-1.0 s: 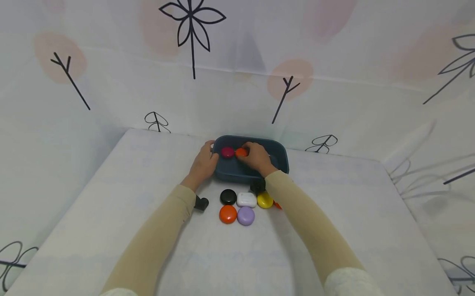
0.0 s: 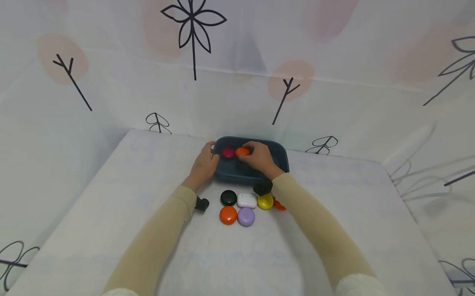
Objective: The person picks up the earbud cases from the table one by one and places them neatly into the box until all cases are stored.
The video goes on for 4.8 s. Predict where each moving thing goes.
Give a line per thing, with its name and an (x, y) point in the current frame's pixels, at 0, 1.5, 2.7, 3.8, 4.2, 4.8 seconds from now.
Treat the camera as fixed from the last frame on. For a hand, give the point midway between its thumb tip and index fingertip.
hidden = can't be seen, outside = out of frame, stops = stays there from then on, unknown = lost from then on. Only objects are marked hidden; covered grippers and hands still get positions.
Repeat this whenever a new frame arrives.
round orange earbud case: (243, 152) (251, 164) (263, 208) (264, 218) stops
right hand: (248, 152) (257, 165) (269, 210) (270, 221) (270, 221) (269, 214)

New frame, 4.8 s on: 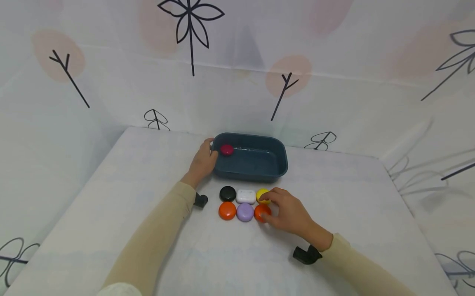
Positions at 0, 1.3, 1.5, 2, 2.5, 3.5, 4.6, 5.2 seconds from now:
right hand: (268, 209) (258, 181) (257, 176) (251, 162) (242, 157) (232, 146) stops

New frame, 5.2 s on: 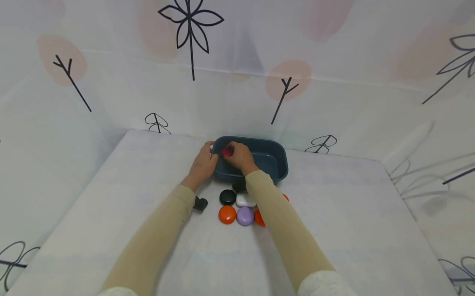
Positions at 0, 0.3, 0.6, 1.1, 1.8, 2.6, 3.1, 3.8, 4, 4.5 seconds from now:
round magenta earbud case: (228, 152) (228, 152) (228, 151) (228, 149) (234, 151) (247, 157) (257, 167) (276, 195) (279, 201) hidden
right hand: (233, 152) (233, 151) (232, 150) (232, 149) (236, 151) (251, 158) (263, 168) (281, 197) (284, 204) unknown

